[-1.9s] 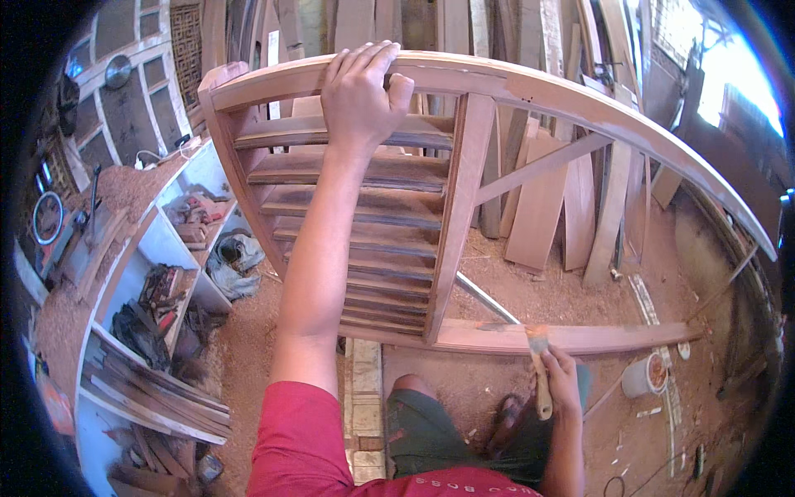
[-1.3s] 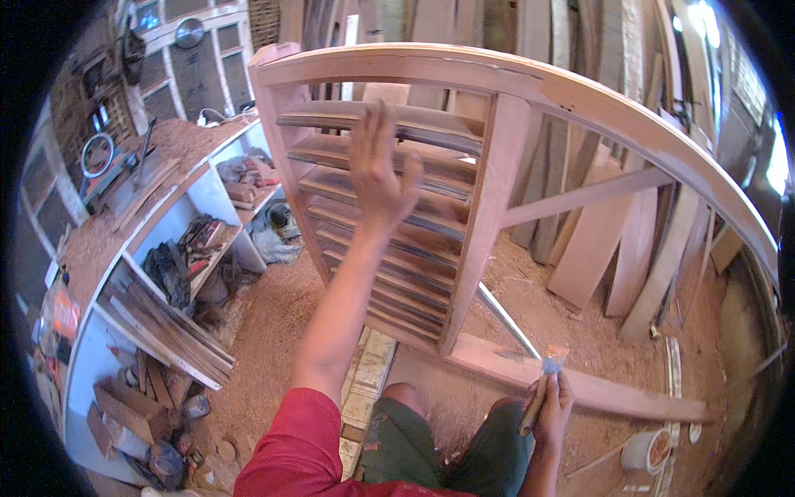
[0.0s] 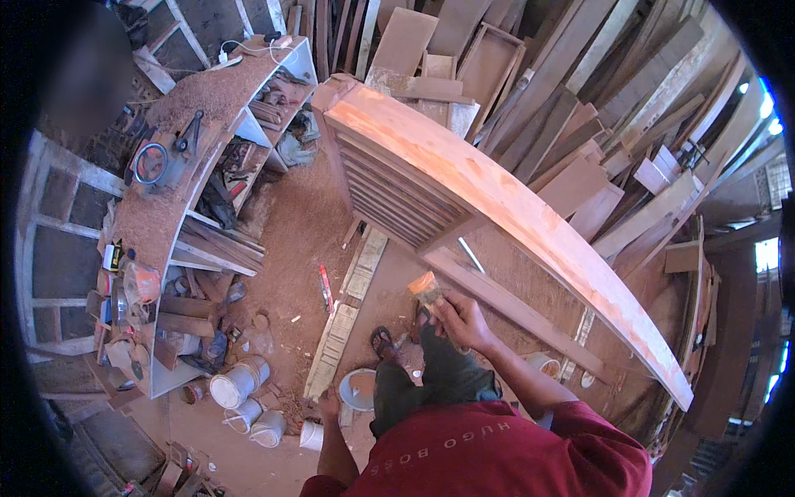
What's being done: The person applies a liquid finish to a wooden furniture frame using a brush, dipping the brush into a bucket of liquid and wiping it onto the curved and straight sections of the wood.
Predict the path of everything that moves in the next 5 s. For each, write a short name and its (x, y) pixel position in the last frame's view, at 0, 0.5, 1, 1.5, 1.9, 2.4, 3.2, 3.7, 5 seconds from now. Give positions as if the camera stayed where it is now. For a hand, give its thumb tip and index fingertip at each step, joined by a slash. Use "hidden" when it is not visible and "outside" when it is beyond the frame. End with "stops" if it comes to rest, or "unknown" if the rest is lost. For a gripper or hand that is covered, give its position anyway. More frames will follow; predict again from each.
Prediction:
putty knife with wooden handle: (440, 307) (451, 248) (483, 169) (474, 122) (375, 101) (332, 105) (331, 104) (335, 108) (330, 120)
left hand: (331, 384)/(329, 389) (350, 318)/(351, 321) (363, 282)/(365, 285) (404, 211)/(399, 202) (405, 184)/(394, 168) (420, 182)/(413, 169) stops
right hand: (438, 301)/(433, 311) (454, 246)/(443, 251) (491, 172)/(481, 172) (480, 128)/(470, 114) (388, 98)/(365, 96) (330, 111)/(329, 105) (333, 111)/(330, 108) (337, 114)/(338, 109) (346, 128)/(348, 122)

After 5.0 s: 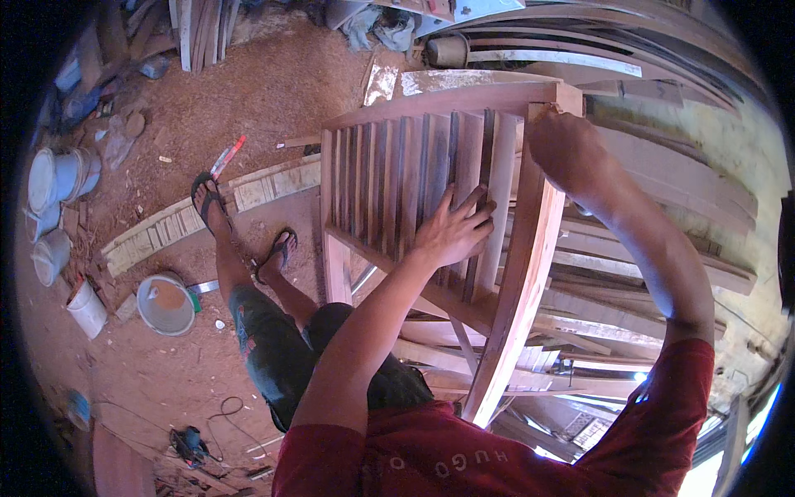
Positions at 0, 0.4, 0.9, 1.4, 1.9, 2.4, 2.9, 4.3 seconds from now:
putty knife with wooden handle: (549, 122) (558, 225) (573, 180) (570, 193) (568, 214) (562, 243) (508, 253) (520, 176)
left hand: (482, 244)/(488, 223) (486, 247)/(492, 224) (484, 248)/(488, 225) (484, 248)/(490, 225) (484, 248)/(489, 226) (482, 248)/(489, 225) (475, 283)/(478, 263) (515, 196)/(510, 176)
right hand: (547, 149)/(551, 148) (562, 243)/(555, 227) (570, 189)/(558, 171) (573, 201)/(568, 193) (568, 226)/(557, 209) (565, 260)/(551, 233) (498, 276)/(520, 244) (520, 312)/(501, 316)

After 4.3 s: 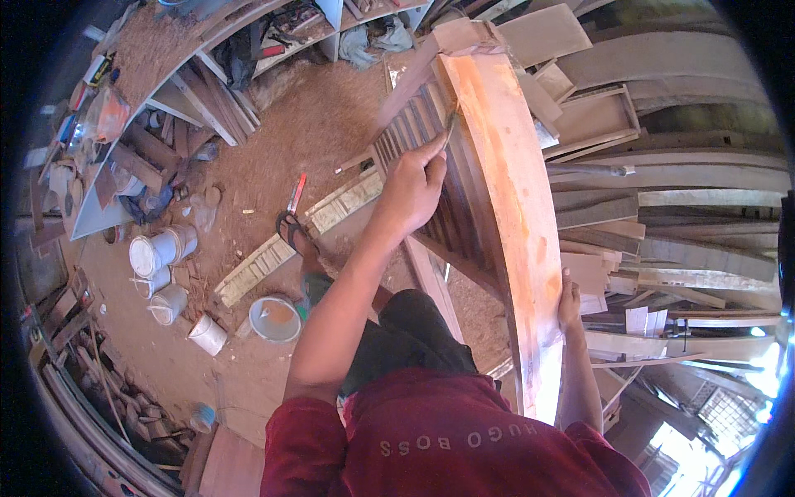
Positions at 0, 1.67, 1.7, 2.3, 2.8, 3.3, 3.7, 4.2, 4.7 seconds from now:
putty knife with wooden handle: (447, 134) (494, 253) (494, 254) (465, 296) (549, 294) (520, 246) (542, 235) (542, 249) (566, 224)
left hand: (443, 157)/(443, 138) (496, 284)/(488, 246) (496, 286)/(489, 248) (466, 321)/(454, 300) (470, 300)/(466, 275) (500, 297)/(497, 270) stops
right hand: (566, 271)/(557, 279) (572, 270)/(565, 274) (573, 270)/(566, 273) (561, 293)/(563, 283) (543, 298)/(532, 297) (529, 253)/(507, 235) (556, 240)/(532, 222) (538, 251)/(543, 253) (557, 224)/(574, 217)

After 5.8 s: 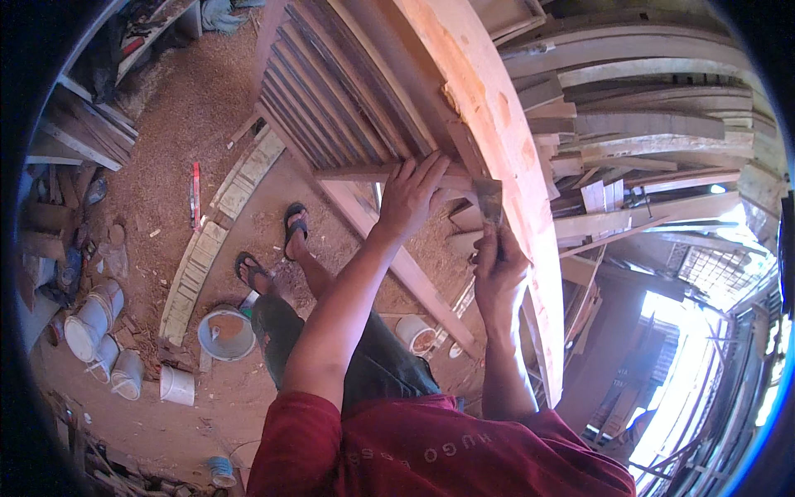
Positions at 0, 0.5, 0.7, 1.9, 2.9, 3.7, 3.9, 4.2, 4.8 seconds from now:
putty knife with wooden handle: (491, 219) (485, 189) (481, 181) (451, 97) (513, 112) (472, 90) (474, 94) (484, 107) (506, 137)
left hand: (446, 192)/(443, 156) (446, 192)/(443, 155) (445, 192)/(445, 154) (445, 184)/(453, 153) (452, 191)/(461, 161) (466, 186)/(468, 150) (463, 180)/(464, 144) stops
right hand: (492, 231)/(490, 227) (485, 211)/(478, 216) (480, 201)/(475, 204) (450, 129)/(455, 81) (551, 131)/(496, 89) (493, 90)/(456, 76) (496, 102)/(460, 84) (497, 115)/(474, 94) (519, 141)/(489, 122)

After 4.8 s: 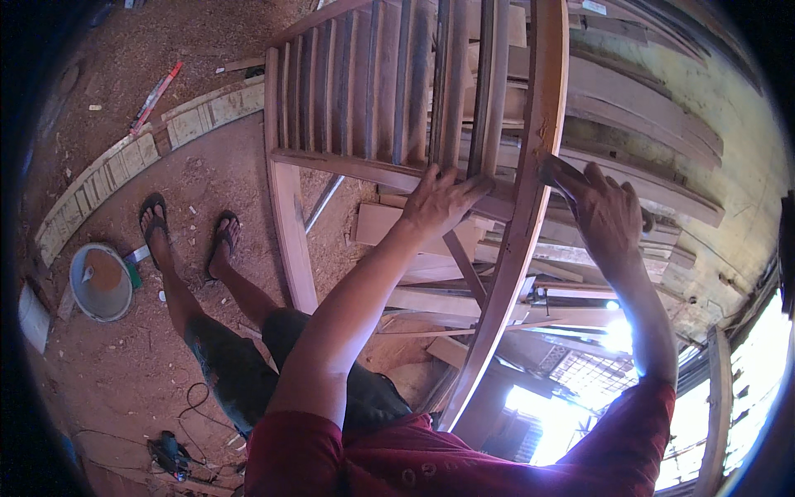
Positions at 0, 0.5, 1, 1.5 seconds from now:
putty knife with wooden handle: (569, 184) (562, 113) (550, 185) (576, 208)
right hand: (579, 190)/(561, 169) (562, 132)/(563, 131) (548, 201)/(551, 195) (588, 226)/(566, 195)

